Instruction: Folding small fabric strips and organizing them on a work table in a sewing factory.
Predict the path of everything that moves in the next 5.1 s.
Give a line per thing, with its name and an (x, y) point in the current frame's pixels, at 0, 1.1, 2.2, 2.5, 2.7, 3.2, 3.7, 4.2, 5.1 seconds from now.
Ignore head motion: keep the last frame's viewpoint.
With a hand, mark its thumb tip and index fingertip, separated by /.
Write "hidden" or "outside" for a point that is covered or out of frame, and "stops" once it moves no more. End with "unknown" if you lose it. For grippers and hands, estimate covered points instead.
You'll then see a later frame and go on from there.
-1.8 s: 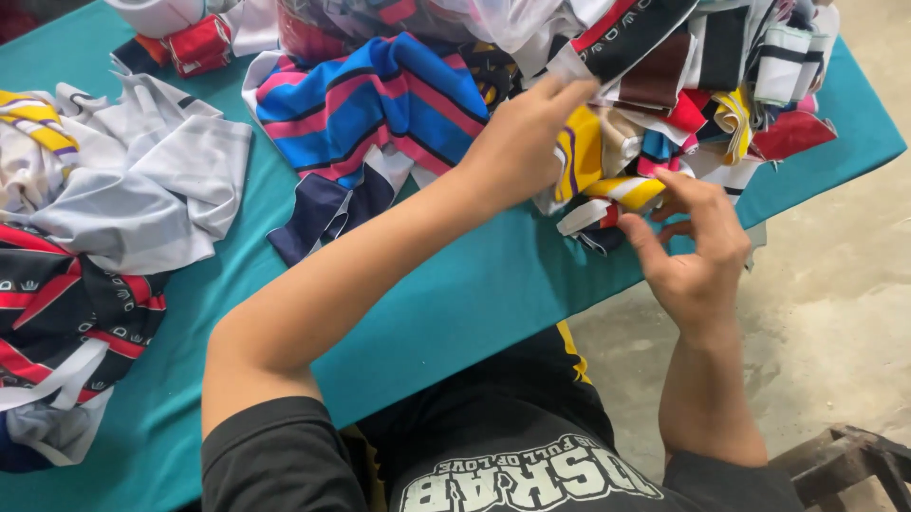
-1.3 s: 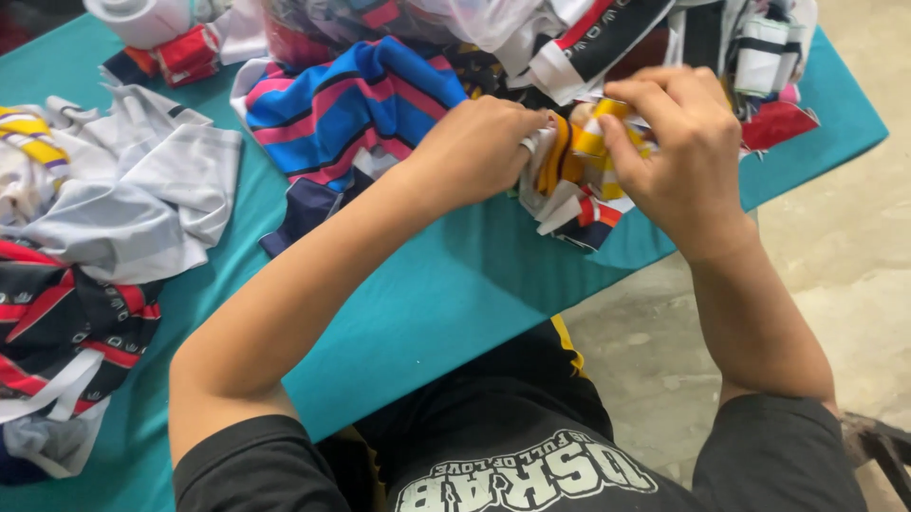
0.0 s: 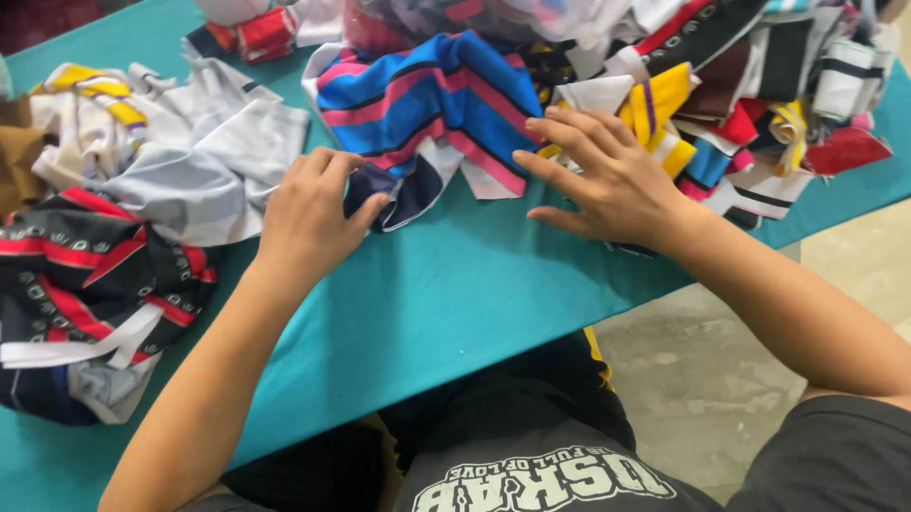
navy fabric strip with white edging: (391, 193) (345, 197) (322, 217) (355, 247) (339, 249) (350, 244) (340, 238) (337, 246) (346, 254)
left hand: (382, 201)/(362, 167) (328, 200)/(328, 203) (267, 206)/(219, 139) (352, 246)/(348, 237) (325, 257)/(329, 262) (385, 246)/(365, 206) (370, 228)/(364, 209) (366, 224)/(356, 210) (360, 222)/(344, 223)
right hand: (522, 213)/(516, 158) (388, 190)/(368, 167) (384, 230)/(387, 226) (383, 246)/(391, 249) (378, 236)/(383, 237) (390, 233)/(387, 228) (384, 227)/(383, 217) (380, 224)/(377, 215) (372, 218)/(365, 213)

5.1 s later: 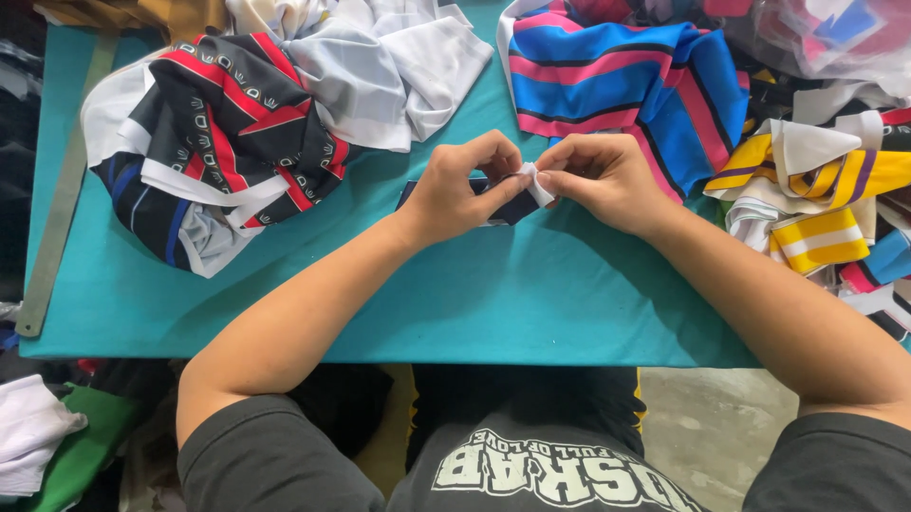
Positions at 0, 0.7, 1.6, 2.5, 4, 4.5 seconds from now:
navy fabric strip with white edging: (510, 205) (509, 207) (564, 148) (576, 102) (598, 126) (600, 126)
left hand: (529, 178)/(517, 174) (529, 172)/(527, 167) (515, 180)/(510, 181) (462, 132)/(452, 143) (494, 224)/(492, 200) (483, 216)/(475, 214)
right hand: (534, 180)/(530, 172) (526, 192)/(531, 170) (705, 60)/(701, 61) (737, 33)/(725, 42) stops

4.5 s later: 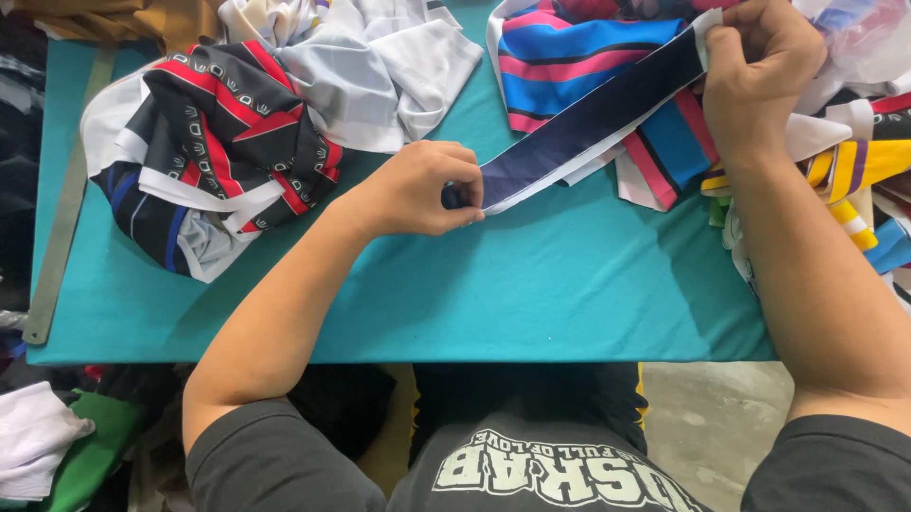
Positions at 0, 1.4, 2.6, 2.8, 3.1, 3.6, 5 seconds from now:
navy fabric strip with white edging: (591, 122) (559, 150) (576, 184) (538, 224) (550, 197) (538, 209) (553, 183)
left hand: (477, 214)/(468, 213) (497, 216)/(488, 199) (499, 241)/(499, 238) (493, 220)/(497, 205) (492, 222)/(491, 207) (494, 221)/(491, 216) (505, 209)/(505, 209)
right hand: (722, 20)/(716, 29) (656, 62)/(657, 64) (662, 83)/(662, 82) (577, 167)/(573, 169) (524, 233)/(526, 238) (519, 228)/(516, 230) (595, 135)/(605, 127)

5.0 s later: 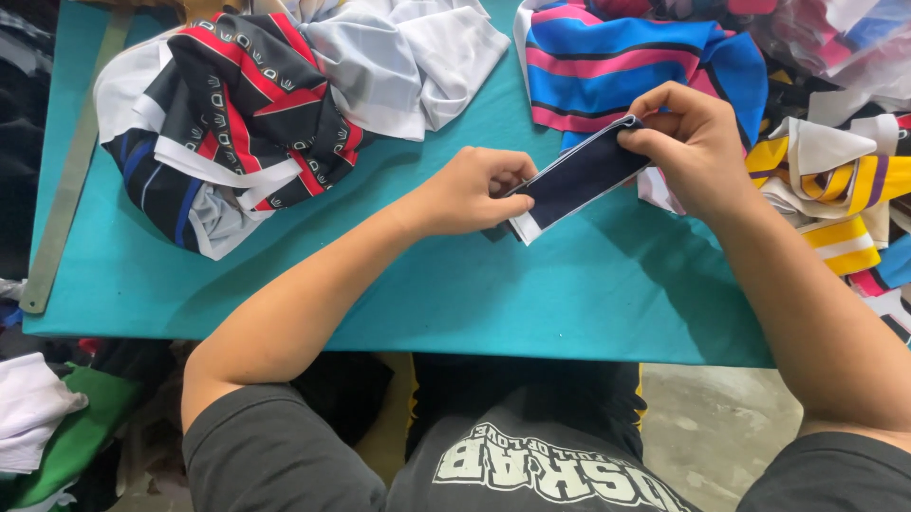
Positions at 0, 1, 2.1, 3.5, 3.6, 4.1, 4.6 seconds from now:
navy fabric strip with white edging: (575, 179) (555, 206) (544, 213) (543, 194) (538, 209) (545, 207) (548, 211)
left hand: (526, 203)/(526, 203) (531, 203)/(536, 201) (520, 212)/(525, 182) (533, 191)/(547, 183) (534, 207)/(545, 199) (544, 201)/(543, 186) (544, 195)/(545, 184)
right hand: (620, 134)/(631, 126) (573, 177)/(576, 148) (559, 187)/(563, 168) (551, 205)/(548, 176) (557, 208)/(548, 196) (557, 195)/(550, 184) (558, 200)/(549, 181)

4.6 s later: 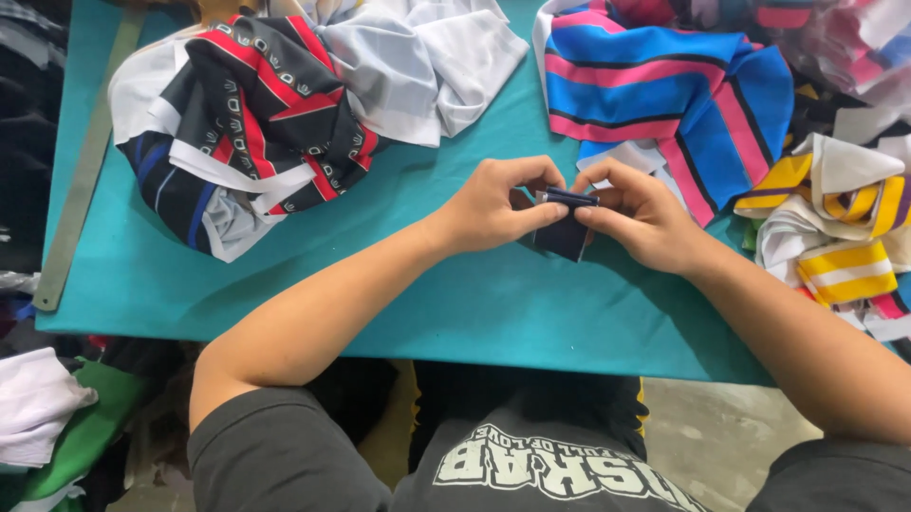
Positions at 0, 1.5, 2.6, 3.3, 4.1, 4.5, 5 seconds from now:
navy fabric strip with white edging: (565, 223) (569, 217) (573, 208) (569, 206) (570, 203) (569, 204) (576, 201)
left hand: (562, 208)/(564, 196) (552, 194)/(570, 200) (546, 186)/(569, 174) (564, 194)/(574, 178) (561, 188)/(596, 166) (561, 188)/(597, 172) (563, 184)/(594, 160)
right hand: (576, 213)/(567, 193) (592, 198)/(579, 196) (583, 199)/(580, 176) (579, 206)/(582, 175) (594, 194)/(594, 178) (581, 203)/(592, 184) (580, 200)/(584, 175)

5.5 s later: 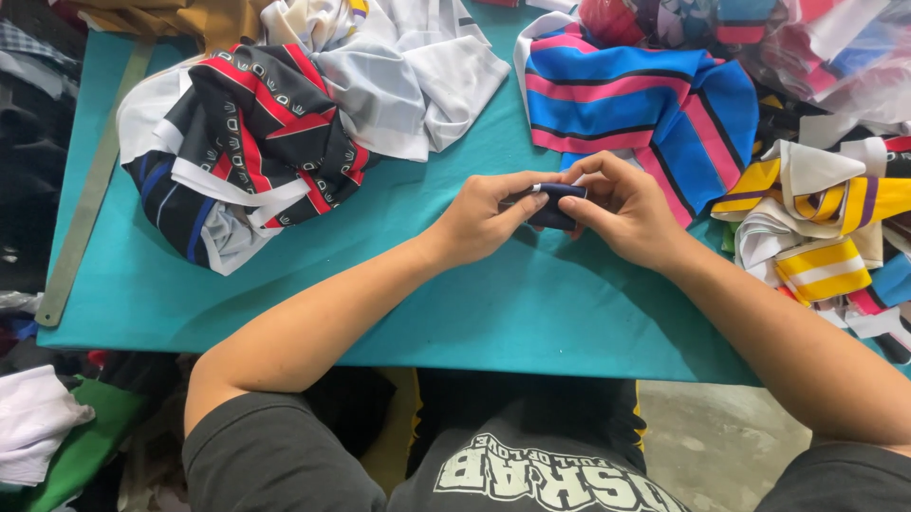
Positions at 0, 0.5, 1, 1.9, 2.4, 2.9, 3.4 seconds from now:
left hand: (545, 195)/(568, 173) (538, 183)/(562, 151) (548, 197)/(567, 169) (536, 202)/(563, 193) (551, 206)/(563, 179) (544, 203)/(549, 190) (545, 207)/(542, 192)
right hand: (561, 203)/(561, 178) (570, 193)/(565, 179) (573, 193)/(561, 183) (567, 200)/(558, 191) (562, 203)/(552, 192) (562, 208)/(553, 187) (568, 201)/(545, 199)

